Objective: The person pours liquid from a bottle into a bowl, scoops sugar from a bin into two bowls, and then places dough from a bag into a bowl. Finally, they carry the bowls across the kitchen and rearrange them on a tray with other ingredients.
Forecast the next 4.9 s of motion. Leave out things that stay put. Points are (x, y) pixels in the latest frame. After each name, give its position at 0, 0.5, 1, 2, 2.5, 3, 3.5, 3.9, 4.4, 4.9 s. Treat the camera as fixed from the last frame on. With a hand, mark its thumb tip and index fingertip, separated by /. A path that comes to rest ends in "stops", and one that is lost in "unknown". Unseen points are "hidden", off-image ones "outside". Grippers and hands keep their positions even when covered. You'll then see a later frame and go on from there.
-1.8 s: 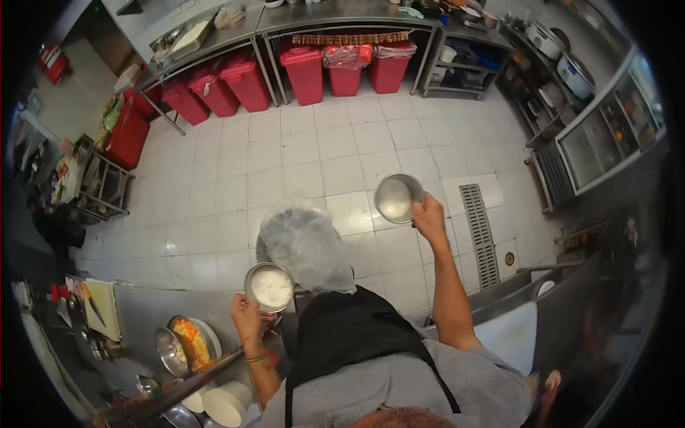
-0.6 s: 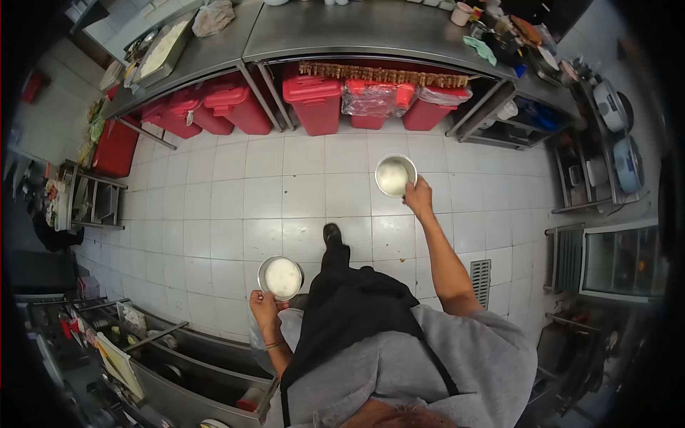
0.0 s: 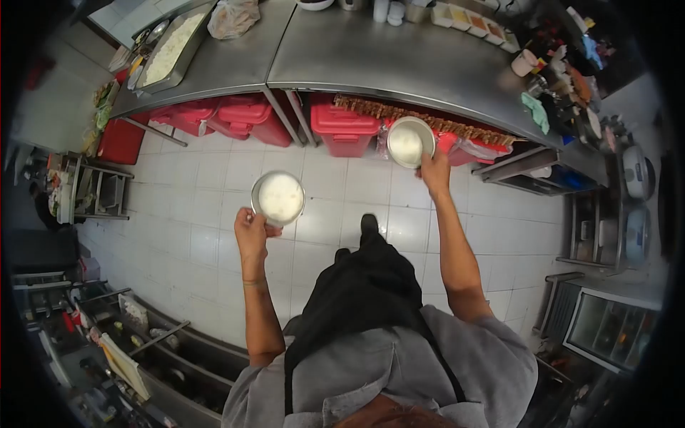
round steel bowl of white granules: (278, 198) (283, 102) (298, 55) stops
round steel bowl of white granules: (410, 142) (371, 55) stops
red plastic storage bin: (347, 144) (347, 144) (347, 144) (342, 167) (345, 196) (341, 156) stops
red plastic bin lid: (345, 118) (345, 118) (345, 118) (343, 136) (344, 154) (341, 137) (327, 119) (336, 120) stops
shiny metal scoop: hidden hidden hidden hidden hidden hidden (347, 142) (348, 148) (350, 161) (347, 169)
left hand: (262, 215)/(258, 215) (270, 103)/(267, 105) (281, 52)/(278, 53) (299, 155)/(296, 157) (304, 168)/(309, 183) (300, 148)/(309, 158) (313, 112)/(318, 113) (313, 110)/(320, 117) stops
right hand: (425, 155)/(422, 150) (384, 56)/(388, 61) (360, 132)/(359, 143) (356, 157)/(350, 156) (387, 175)/(380, 176) (385, 154)/(380, 160) (367, 160)/(366, 159) (354, 160)/(358, 159) (358, 184)/(364, 185) (359, 189)/(362, 189)

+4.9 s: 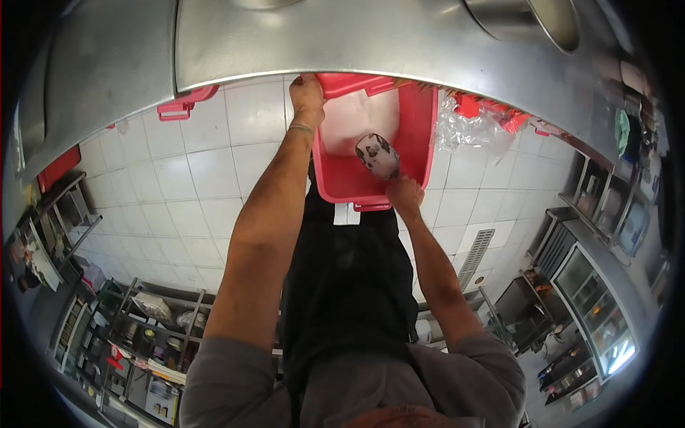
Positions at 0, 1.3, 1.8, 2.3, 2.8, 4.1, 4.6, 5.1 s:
shiny metal scoop: (378, 156) (405, 163) (480, 170) outside outside hidden hidden hidden
right hand: (396, 184)/(398, 179) (428, 195)/(427, 191) (524, 218)/(520, 219) unknown

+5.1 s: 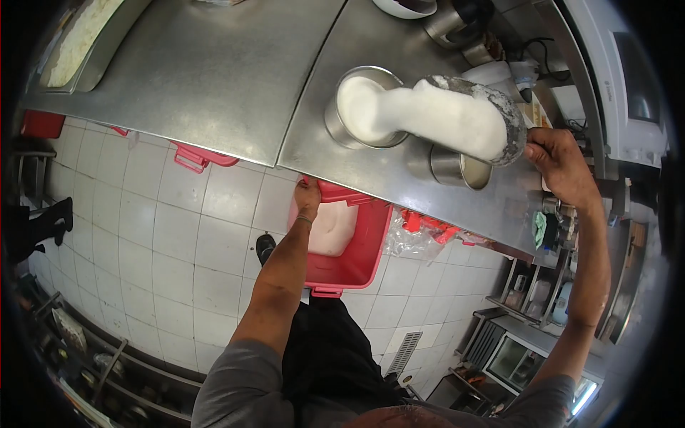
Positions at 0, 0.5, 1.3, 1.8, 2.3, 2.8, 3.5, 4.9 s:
red plastic storage bin: (341, 242) (341, 242) (341, 242) (341, 242) (341, 242) (341, 242) (341, 242) (334, 286)
red plastic bin lid: (342, 194) (343, 194) (343, 193) (343, 194) (343, 194) (343, 194) (341, 190) (341, 237)
shiny metal scoop: (457, 119) (463, 119) (467, 115) (473, 111) (481, 114) (482, 117) (438, 264) hidden
left hand: (313, 172)/(312, 185) (313, 172)/(312, 185) (313, 172)/(313, 185) (313, 171)/(313, 185) (313, 170)/(314, 185) (312, 170)/(314, 184) (311, 170)/(311, 180) (293, 267)/(286, 258)
right hand: (524, 149)/(527, 148) (530, 149)/(531, 145) (534, 147)/(536, 144) (540, 143)/(542, 138) (545, 148)/(546, 144) (545, 152)/(546, 151) (460, 297)/(457, 300) (376, 273)/(373, 266)

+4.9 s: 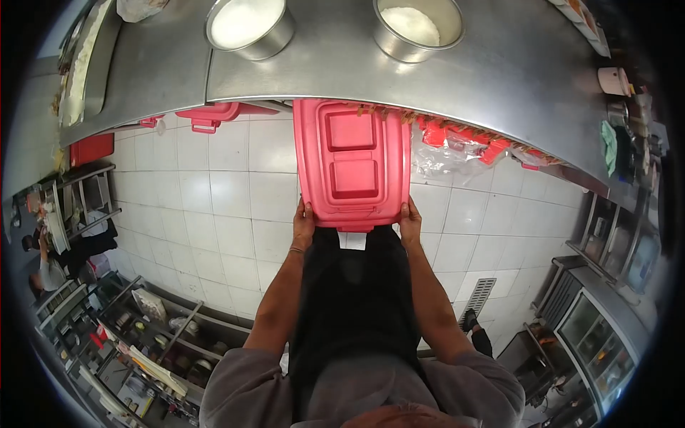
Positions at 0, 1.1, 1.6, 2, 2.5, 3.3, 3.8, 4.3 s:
red plastic storage bin: (354, 219) (351, 203) (339, 141) (342, 114) (343, 106) stops
red plastic bin lid: (352, 163) (353, 169) (343, 131) (348, 108) (352, 96) stops
red bin with plastic liner: (455, 155) (455, 155) (455, 155) (455, 155) (455, 155) (452, 148) (433, 192) (450, 208)
plastic-wrapped red lid: (463, 137) (463, 137) (463, 137) (463, 137) (463, 137) (465, 136) (455, 169) (474, 187)
left hand: (307, 201)/(306, 194) (330, 188)/(354, 190) (326, 109)/(352, 126) (331, 101)/(337, 113) (385, 235)/(382, 237) (411, 192)/(404, 189) (428, 175)/(420, 174) (440, 196)/(437, 201)
right hand: (403, 202)/(403, 194) (379, 196)/(398, 188) (373, 126)/(393, 117) (411, 218)/(413, 219) (433, 214)/(431, 211) (476, 155)/(467, 140) (455, 217)/(447, 208) (487, 232)/(479, 222)

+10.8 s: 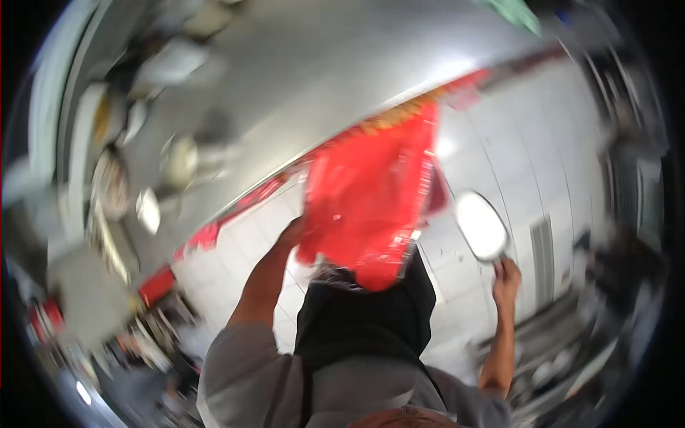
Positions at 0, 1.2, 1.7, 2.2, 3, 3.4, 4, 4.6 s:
plastic-wrapped red lid: (366, 198) (367, 210) (372, 209) (375, 212) (353, 192) (336, 189) (339, 192) (351, 194)
dark gray scoop: (482, 226) (181, 159) (144, 175) (125, 161) (436, 215) (402, 155) (381, 137) (406, 168)
left hand: (307, 208)/(321, 216) (315, 211)/(330, 224) (317, 210)/(333, 224) (316, 211)/(331, 225) (311, 209)/(325, 215) (311, 211)/(317, 218) (311, 208)/(317, 220) (312, 204)/(325, 216)
right hand: (498, 263)/(498, 261) (181, 141)/(184, 138) (133, 156)/(137, 147) (83, 147)/(86, 148) (450, 254)/(449, 250) (396, 169)/(397, 167) (394, 144)/(397, 142) (420, 194)/(420, 186)

